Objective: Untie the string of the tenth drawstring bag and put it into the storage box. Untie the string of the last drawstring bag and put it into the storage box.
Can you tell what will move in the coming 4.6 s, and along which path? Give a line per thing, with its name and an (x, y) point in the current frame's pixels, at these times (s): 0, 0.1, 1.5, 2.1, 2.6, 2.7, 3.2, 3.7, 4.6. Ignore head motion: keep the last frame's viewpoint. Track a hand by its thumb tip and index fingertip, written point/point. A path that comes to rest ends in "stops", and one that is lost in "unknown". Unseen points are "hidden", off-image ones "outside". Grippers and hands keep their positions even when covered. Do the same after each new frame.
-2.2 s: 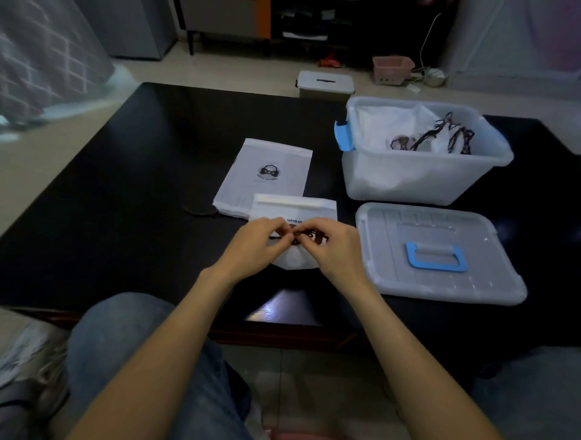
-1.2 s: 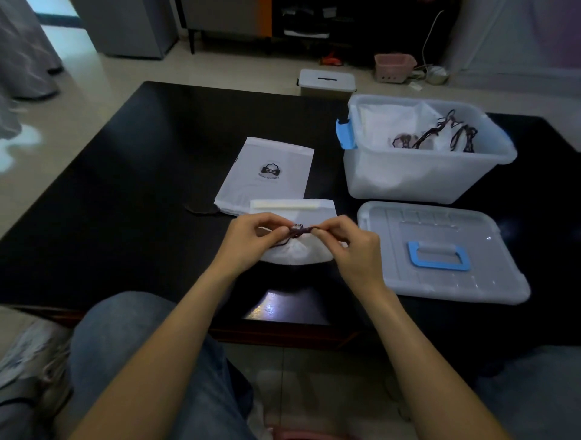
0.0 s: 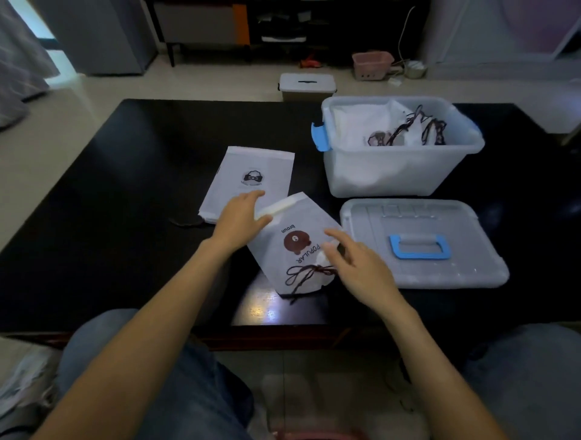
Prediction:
white drawstring bag with brown bear print: (296, 242) (296, 242) (371, 132) (366, 128) stops
white drawstring bag with black cartoon print: (251, 181) (251, 181) (251, 181) (251, 181) (251, 181) (250, 186) (260, 187) (266, 184) (261, 206)
left hand: (269, 216)/(263, 193) (270, 220)/(262, 196) (358, 131)/(351, 103) (337, 112)/(343, 91) (216, 223)/(203, 196) (215, 225)/(206, 207) (221, 224)/(217, 213) (214, 212)/(219, 215) (229, 217)/(222, 228)
right hand: (325, 242)/(322, 230) (308, 254)/(315, 242) (395, 137)/(388, 105) (368, 109)/(362, 105) (261, 232)/(284, 214) (264, 225)/(277, 218) (302, 213)/(298, 209) (342, 199)/(338, 193) (290, 229)/(302, 239)

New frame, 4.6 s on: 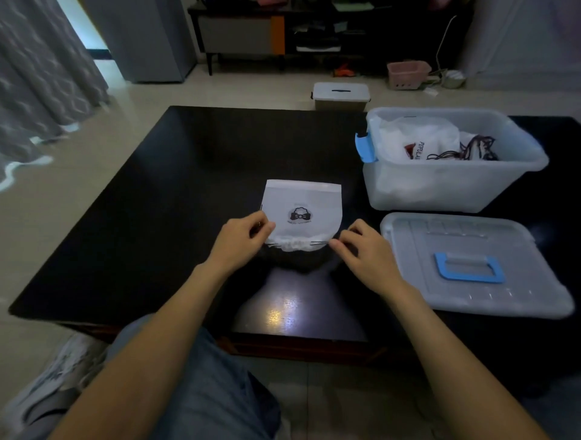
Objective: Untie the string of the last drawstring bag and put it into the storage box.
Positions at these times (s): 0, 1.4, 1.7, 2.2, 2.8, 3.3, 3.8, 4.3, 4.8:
white drawstring bag with black cartoon print: (301, 215) (314, 210) (317, 210) (315, 213) (313, 230) (316, 227) (316, 228) (317, 226) (322, 229)
left hand: (271, 224)/(264, 235) (275, 208)/(284, 212) (284, 198)/(293, 185) (291, 223)/(295, 226) (297, 231)/(301, 224) (263, 200)/(274, 200) (276, 210)/(279, 222) (298, 241)/(293, 232) (306, 255)/(300, 252)
right hand: (332, 240)/(343, 251) (279, 213)/(274, 227) (285, 217)/(272, 219) (308, 216)/(301, 212) (304, 227)/(300, 222) (358, 213)/(346, 215) (367, 205)/(361, 210) (361, 204)/(351, 212) (382, 238)/(379, 241)

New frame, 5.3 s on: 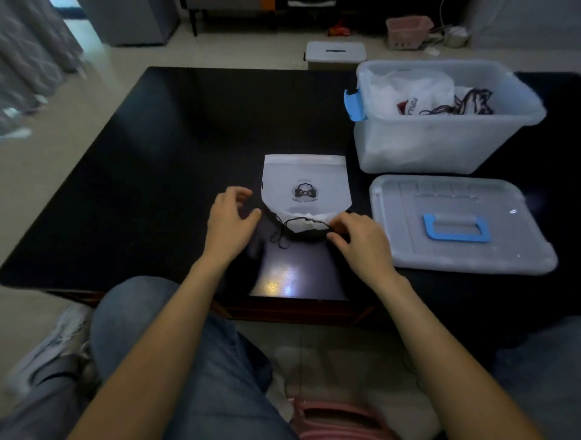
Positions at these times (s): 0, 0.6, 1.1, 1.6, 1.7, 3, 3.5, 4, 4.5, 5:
white drawstring bag with black cartoon print: (306, 191) (314, 184) (319, 181) (318, 187) (316, 187) (308, 195) (311, 203) (312, 207) (310, 216) (305, 235)
left hand: (259, 210)/(252, 194) (304, 217)/(297, 213) (299, 208)/(292, 209) (290, 200)/(295, 211) (289, 194)/(294, 207) (313, 219)/(332, 203) (319, 216)/(305, 203) (323, 225)/(318, 206) (323, 231)/(320, 214) (322, 231)/(324, 216)
right hand: (328, 233)/(335, 228) (343, 220)/(338, 233) (368, 203)/(362, 225) (346, 181)/(333, 185) (340, 189)/(327, 190) (318, 212)/(305, 213) (323, 211)/(316, 227) (326, 208)/(316, 221) (330, 208)/(320, 219) (321, 225)/(318, 216)

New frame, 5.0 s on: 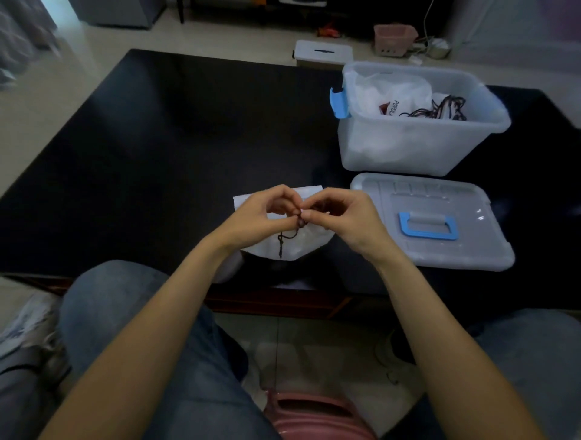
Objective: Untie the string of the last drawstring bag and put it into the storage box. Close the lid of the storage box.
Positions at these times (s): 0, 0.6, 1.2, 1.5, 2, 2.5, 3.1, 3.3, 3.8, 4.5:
white drawstring bag with black cartoon print: (286, 225) (288, 236) (294, 226) (305, 231) (297, 228) (302, 236) (436, 53) (446, 37) (412, 101) (443, 82)
left hand: (303, 221)/(305, 207) (298, 207)/(310, 207) (280, 198)/(286, 207) (293, 220)/(292, 230) (306, 235)/(311, 236) (277, 219)/(264, 191) (362, 67)/(355, 33) (384, 54)/(383, 30) (395, 121)/(408, 74) (420, 99)/(416, 100)
right hand: (302, 215)/(299, 206) (311, 201)/(313, 199) (338, 200)/(338, 200) (368, 206)/(365, 212) (368, 224)/(362, 225) (335, 260)/(347, 231) (511, 69)/(512, 34) (513, 33)/(514, 11) (417, 119)/(405, 85) (494, 134)/(482, 130)

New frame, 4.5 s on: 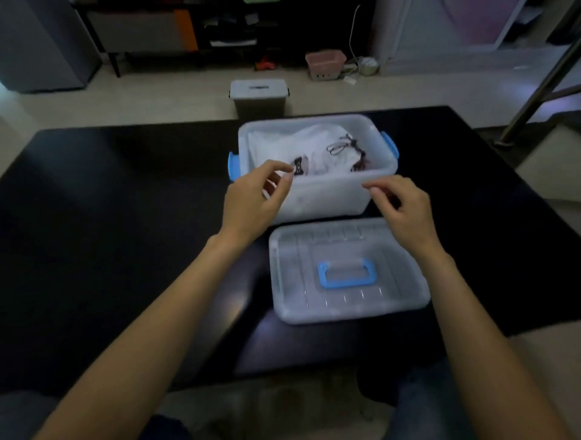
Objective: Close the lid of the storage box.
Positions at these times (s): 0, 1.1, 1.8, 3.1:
translucent box lid with blue handle: (347, 269) (324, 180) (315, 149) (304, 164)
left hand: (289, 174)/(291, 171) (239, 196)/(218, 161) (257, 159)/(242, 141) (239, 168)/(209, 145)
right hand: (374, 189)/(365, 184) (391, 196)/(399, 159) (374, 140)/(363, 136) (381, 151)/(377, 154)

